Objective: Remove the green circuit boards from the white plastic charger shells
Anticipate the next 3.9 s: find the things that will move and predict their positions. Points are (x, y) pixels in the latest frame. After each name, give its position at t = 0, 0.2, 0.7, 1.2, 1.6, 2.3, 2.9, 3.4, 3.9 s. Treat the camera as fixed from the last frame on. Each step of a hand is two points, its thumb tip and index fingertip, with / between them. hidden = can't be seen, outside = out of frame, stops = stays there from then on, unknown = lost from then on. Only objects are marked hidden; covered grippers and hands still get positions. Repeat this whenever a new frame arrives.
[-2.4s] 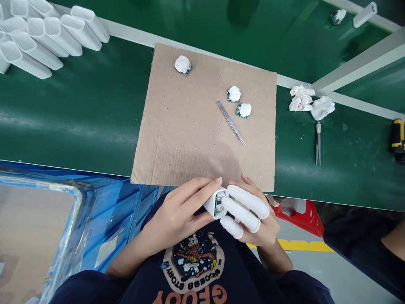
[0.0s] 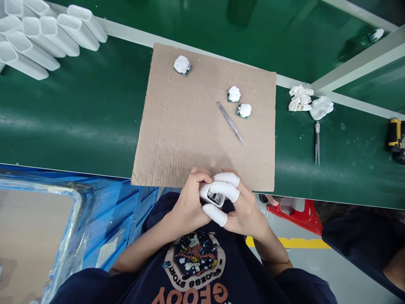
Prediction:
green circuit board with white paste: (215, 197) (208, 197) (219, 200) (220, 195) (217, 197) (212, 196) (219, 205) (221, 199) (223, 201)
left hand: (220, 198)/(212, 186) (224, 216)/(207, 186) (221, 216)/(221, 183) (216, 199)/(219, 182) (211, 200)/(214, 183) (214, 197)/(209, 185) (218, 206)/(217, 196) (219, 203)/(220, 187) (222, 209)/(223, 185)
right hand: (209, 203)/(206, 193) (246, 196)/(252, 193) (227, 192)/(225, 187) (225, 182)/(217, 183) (250, 179)/(246, 185) (219, 207)/(218, 196) (228, 214)/(220, 219) (229, 211)/(220, 215) (248, 199)/(251, 203)

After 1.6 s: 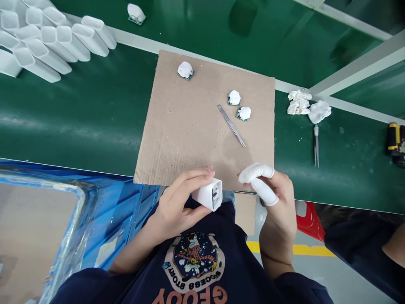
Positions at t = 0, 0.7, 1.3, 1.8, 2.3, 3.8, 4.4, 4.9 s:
white plastic charger shell: (209, 194) (210, 191) (221, 195) (218, 193) (217, 202) (200, 123) (219, 52) (284, 69)
green circuit board with white paste: (216, 195) (212, 193) (218, 202) (220, 197) (222, 198) (195, 115) hidden hidden
green circuit board with white paste: (135, 13) (135, 13) (135, 13) (135, 13) (135, 13) (135, 13) (269, 35) (234, 86)
left hand: (211, 199)/(214, 180) (214, 195)/(208, 182) (218, 204)/(216, 192) (218, 201)/(219, 185) (221, 207)/(222, 183) (197, 126)/(193, 108) (229, 21)/(226, 12) (14, 36)/outside
right hand: (248, 178)/(244, 184) (218, 205)/(217, 192) (227, 212)/(218, 216) (227, 209)/(219, 212) (246, 197)/(249, 201) (279, 159)/(277, 172) (254, 57)/(256, 53) unknown

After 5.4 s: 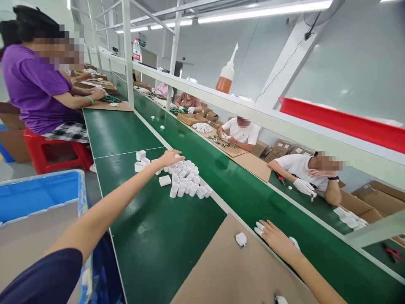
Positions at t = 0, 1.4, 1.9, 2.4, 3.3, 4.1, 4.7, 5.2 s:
white plastic charger shell: (165, 180) (153, 187) (166, 216) outside outside outside outside outside
left hand: (182, 159)/(180, 154) (157, 189)/(158, 182) (176, 241)/(178, 207) outside outside outside outside outside

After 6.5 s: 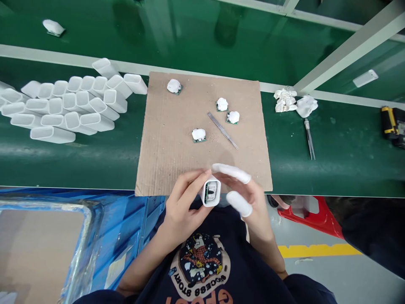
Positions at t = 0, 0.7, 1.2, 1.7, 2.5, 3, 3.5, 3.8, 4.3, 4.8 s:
white plastic charger shell: (211, 192) (205, 211) (197, 199) hidden outside stops
green circuit board with white paste: (211, 192) (208, 212) (206, 205) (205, 166) hidden hidden hidden hidden hidden hidden
green circuit board with white paste: (53, 28) (53, 28) (53, 28) (53, 28) (53, 28) (112, 58) (175, 132) stops
green circuit board with white paste: hidden hidden outside outside outside outside outside (36, 23) (116, 64) (174, 102)
white plastic charger shell: (53, 134) (53, 134) (53, 134) (53, 134) (53, 134) (67, 140) (57, 152) (53, 152) (57, 149) (95, 154)
left hand: (210, 192)/(214, 170) (211, 229)/(221, 189) (210, 220)/(219, 186) (198, 181)/(190, 145) (63, 134)/(13, 122) (67, 134)/(66, 138) (54, 142)/(51, 148) (42, 143)/(46, 145) (57, 142)/(50, 147) (101, 153)/(89, 143)
right hand: (222, 193)/(221, 168) (231, 221)/(218, 205) (231, 215)/(214, 224) (207, 169)/(200, 159) (154, 47)/(157, 33) (159, 91)/(157, 86) (107, 46)/(113, 43) (58, 31)/(62, 20) (166, 84)/(163, 86) (182, 116)/(186, 111)

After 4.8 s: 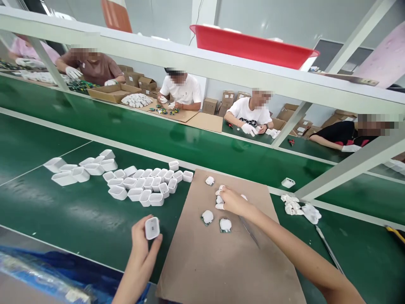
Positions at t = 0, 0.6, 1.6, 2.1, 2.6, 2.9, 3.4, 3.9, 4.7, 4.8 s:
green circuit board with white paste: (220, 198) (271, 293) outside outside outside outside outside outside outside outside
white plastic charger shell: (152, 228) (230, 283) outside outside outside outside outside outside outside outside
left hand: (159, 228)/(152, 216) (234, 293)/(232, 260) outside/(251, 280) outside/(251, 276) outside/(252, 275) outside/(252, 278) outside/(252, 275) outside/(251, 275) outside/(252, 278) outside/(252, 277)
right hand: (215, 204)/(217, 199) outside/(270, 277) outside outside outside outside outside outside/(266, 303) outside outside

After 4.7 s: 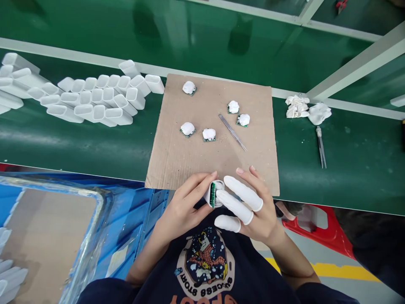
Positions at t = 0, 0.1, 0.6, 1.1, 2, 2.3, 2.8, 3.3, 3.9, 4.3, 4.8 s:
green circuit board with white paste: (215, 194) (214, 194) (218, 196) (225, 212) (223, 217) (221, 211) (223, 209) (223, 213) (224, 211) stops
white plastic charger shell: (213, 193) (213, 193) (216, 196) (222, 212) (219, 217) (216, 212) (218, 210) (219, 213) (216, 213) (216, 214) (216, 208)
left hand: (213, 199)/(219, 172) (214, 198)/(219, 172) (216, 201)/(224, 173) (221, 216)/(234, 186) (221, 229)/(237, 195) (220, 226)/(236, 190) (222, 227)/(237, 189) (222, 228)/(239, 189) (222, 229)/(239, 195) (221, 232)/(237, 195) (221, 226)/(233, 193)
right hand: (212, 219)/(215, 205) (213, 217)/(216, 204) (231, 210)/(233, 199) (243, 223)/(238, 210) (237, 220)/(233, 210) (232, 217)/(227, 214) (232, 216)/(229, 219) (236, 217)/(237, 216) (233, 216)/(229, 216) (235, 213)/(232, 212) (247, 206)/(260, 214)

